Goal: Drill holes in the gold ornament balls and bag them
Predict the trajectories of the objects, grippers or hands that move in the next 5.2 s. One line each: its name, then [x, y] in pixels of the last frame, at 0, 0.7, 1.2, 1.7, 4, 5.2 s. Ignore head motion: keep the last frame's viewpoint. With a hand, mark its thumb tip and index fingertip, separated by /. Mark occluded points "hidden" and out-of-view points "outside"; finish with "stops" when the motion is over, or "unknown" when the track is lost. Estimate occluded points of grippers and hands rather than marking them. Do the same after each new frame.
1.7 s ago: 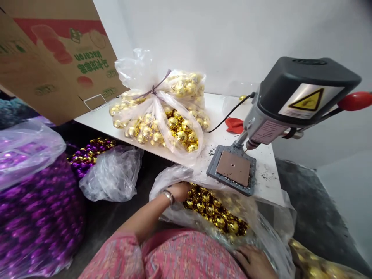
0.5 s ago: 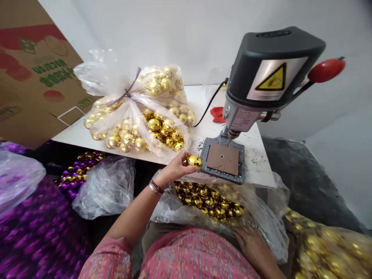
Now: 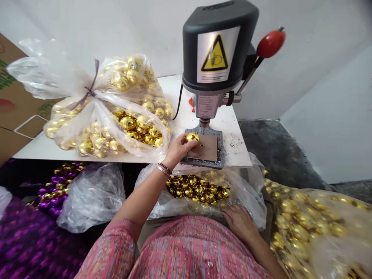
gold ornament ball: [192, 139] [200, 141] [203, 142] [204, 142] [197, 174] hidden
left hand: [198, 140]/[194, 139] [202, 148]/[198, 136] [204, 148]/[200, 136] [205, 149]/[200, 136] [197, 176]/[193, 157] [146, 151]/[152, 154]
right hand: [220, 216]/[223, 210] [222, 215]/[222, 212] [256, 185]/[247, 182] outside/[267, 38] unknown

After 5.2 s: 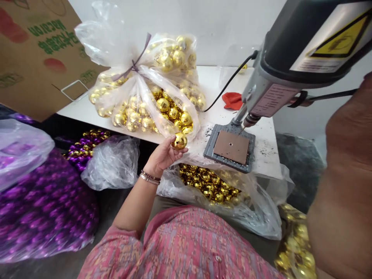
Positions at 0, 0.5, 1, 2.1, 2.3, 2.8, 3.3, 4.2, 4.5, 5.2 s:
drill press lever with red knob: hidden [343, 96] [352, 97] outside outside outside [335, 124] [309, 138] [353, 90] [349, 97]
gold ornament ball: [186, 119] [186, 119] [185, 117] [229, 136] [231, 137] [234, 138] [234, 139] [234, 139] [231, 141] hidden

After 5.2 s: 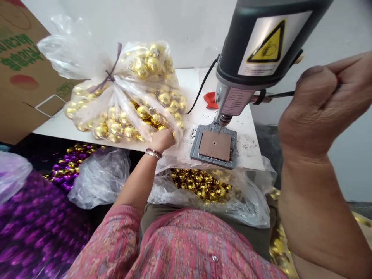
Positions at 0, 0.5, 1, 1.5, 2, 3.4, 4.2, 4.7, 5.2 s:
drill press lever with red knob: [299, 93] [311, 79] [322, 74] [322, 81] [293, 118] [302, 86] [305, 87] [304, 62] [301, 65]
gold ornament ball: hidden [202, 136] [212, 136] [216, 139] [216, 138] hidden hidden hidden hidden
gold ornament ball: hidden hidden hidden hidden hidden [158, 121] [189, 138] [211, 139] [215, 138]
left hand: [171, 139]/[172, 137] [207, 138]/[206, 133] [216, 140]/[214, 135] [219, 146]/[215, 131] [219, 147]/[216, 131] [160, 131]/[162, 128] [188, 138]/[188, 140] [214, 143]/[214, 137] [217, 141]/[214, 129]
right hand: [317, 68]/[316, 89] [319, 51]/[331, 65] [309, 49]/[325, 63] [305, 60]/[324, 74] [287, 115]/[277, 117] [318, 61]/[321, 75] [322, 54]/[327, 73] [329, 20]/[331, 37] unknown

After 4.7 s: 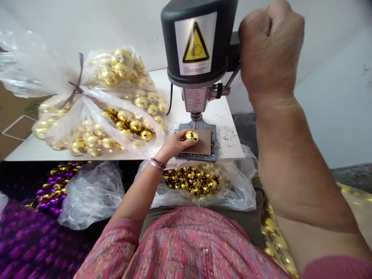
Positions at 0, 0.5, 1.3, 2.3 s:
drill press lever with red knob: [247, 56] [245, 59] [241, 64] [244, 110]

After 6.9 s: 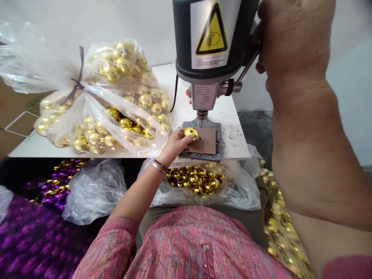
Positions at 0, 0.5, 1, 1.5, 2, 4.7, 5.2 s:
drill press lever with red knob: hidden hidden [260, 51] [269, 91] [255, 114] hidden hidden
gold ornament ball: [191, 135] [197, 132] [200, 134] [202, 134] [202, 134] hidden hidden
gold ornament ball: hidden hidden hidden hidden hidden [188, 137] [195, 133]
left hand: [194, 135]/[191, 133] [200, 138]/[197, 129] [203, 142]/[200, 126] [205, 142]/[202, 127] [205, 142]/[200, 126] [194, 139]/[187, 133] [199, 138]/[195, 128]

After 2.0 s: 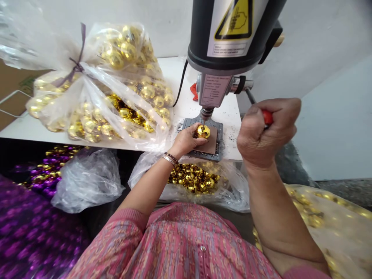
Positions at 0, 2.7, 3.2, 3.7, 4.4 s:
gold ornament ball: hidden [188, 134] [196, 131] [202, 132] [202, 132]
left hand: [205, 141]/[201, 124] [195, 137]/[188, 130] [200, 137]/[196, 126] [207, 140]/[205, 130] [206, 140]/[205, 128]

